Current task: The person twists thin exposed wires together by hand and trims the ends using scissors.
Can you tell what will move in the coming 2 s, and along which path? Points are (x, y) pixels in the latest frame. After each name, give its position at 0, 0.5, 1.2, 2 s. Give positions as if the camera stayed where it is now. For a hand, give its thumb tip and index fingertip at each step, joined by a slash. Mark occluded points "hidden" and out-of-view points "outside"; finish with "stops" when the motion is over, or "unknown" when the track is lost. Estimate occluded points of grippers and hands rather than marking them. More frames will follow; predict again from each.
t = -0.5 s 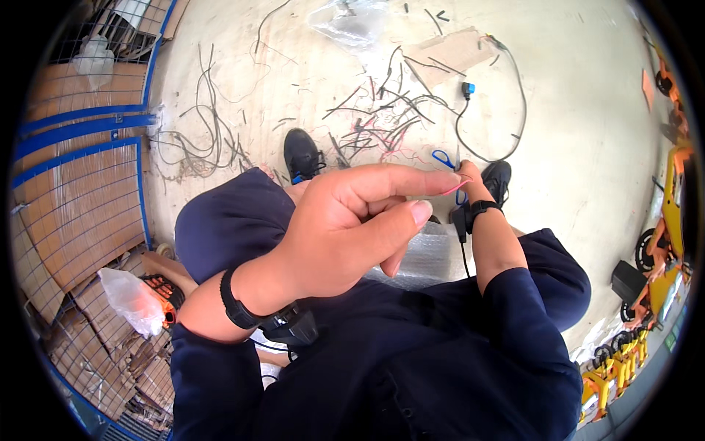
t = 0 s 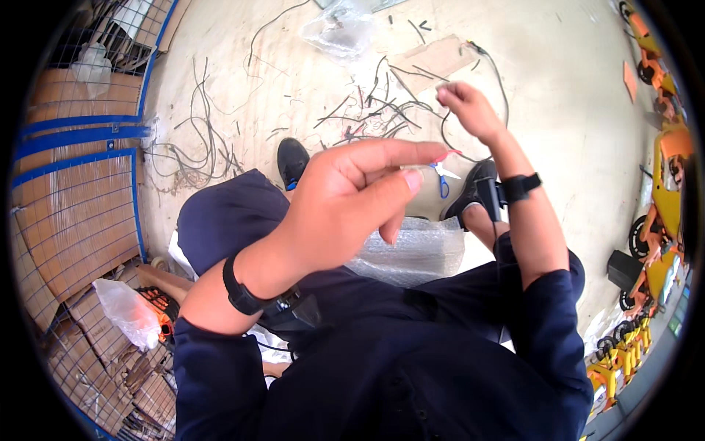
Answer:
short thin red wire: (453, 152) (468, 184) (456, 213) (454, 212)
left hand: (409, 176)/(438, 155) (438, 196)/(463, 163) (424, 214)/(440, 207) (437, 219)/(442, 208)
right hand: (441, 100)/(441, 99) (489, 181)/(480, 183) (474, 207)/(470, 239) (463, 188)/(464, 196)

